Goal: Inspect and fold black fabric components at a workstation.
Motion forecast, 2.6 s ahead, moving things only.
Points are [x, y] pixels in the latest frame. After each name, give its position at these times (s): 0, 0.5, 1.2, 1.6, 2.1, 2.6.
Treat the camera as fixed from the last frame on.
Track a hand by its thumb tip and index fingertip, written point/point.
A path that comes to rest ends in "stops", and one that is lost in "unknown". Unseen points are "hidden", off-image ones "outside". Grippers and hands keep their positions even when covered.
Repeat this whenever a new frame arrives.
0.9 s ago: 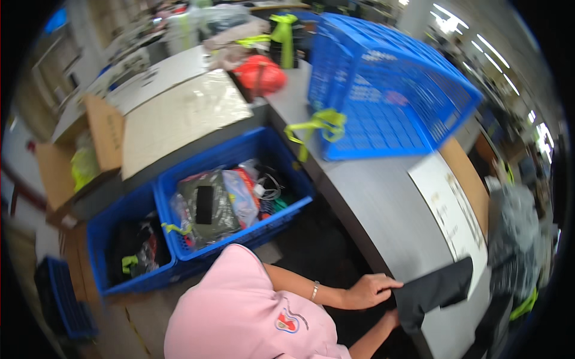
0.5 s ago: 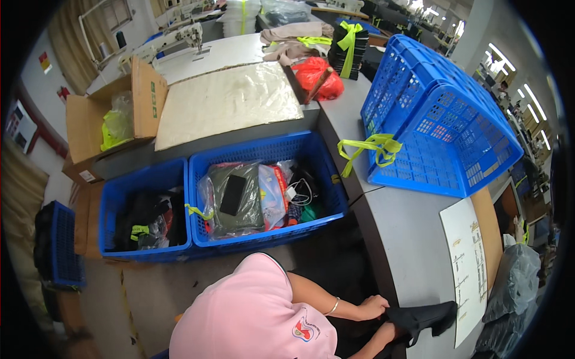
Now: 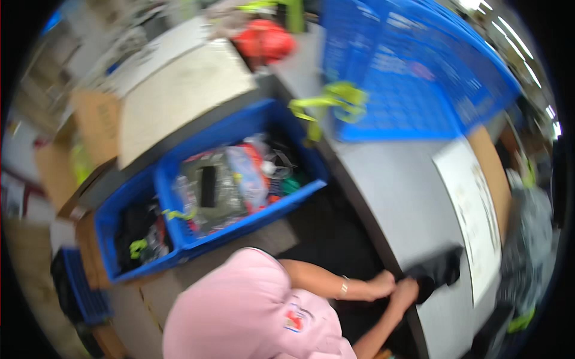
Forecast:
black fabric component: [431, 273] [399, 269] [376, 326] outside outside outside
left hand: [394, 288]/[391, 292] [388, 256]/[388, 263] [386, 308]/[380, 313] [376, 304]/[376, 300] [362, 283]/[362, 278] [353, 278]/[359, 273]
right hand: [402, 284]/[401, 288] [367, 281]/[372, 277] [370, 355]/[378, 349] outside outside outside

